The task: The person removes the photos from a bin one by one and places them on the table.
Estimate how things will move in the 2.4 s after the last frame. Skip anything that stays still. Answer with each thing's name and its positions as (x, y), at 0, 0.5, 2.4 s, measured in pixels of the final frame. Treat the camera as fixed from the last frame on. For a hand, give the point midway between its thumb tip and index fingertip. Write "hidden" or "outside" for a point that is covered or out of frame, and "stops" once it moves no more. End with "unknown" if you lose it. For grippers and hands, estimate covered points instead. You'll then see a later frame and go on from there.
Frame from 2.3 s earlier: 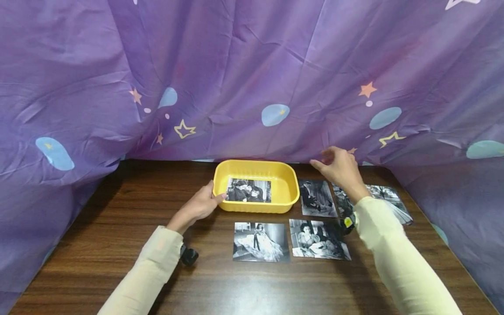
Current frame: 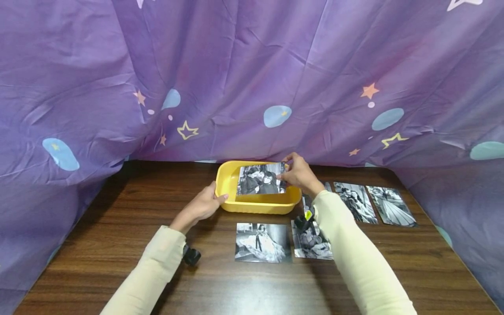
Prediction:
black-and-white photo: (261, 179) (291, 175) (381, 242)
right hand: (287, 170) (316, 165) (401, 232)

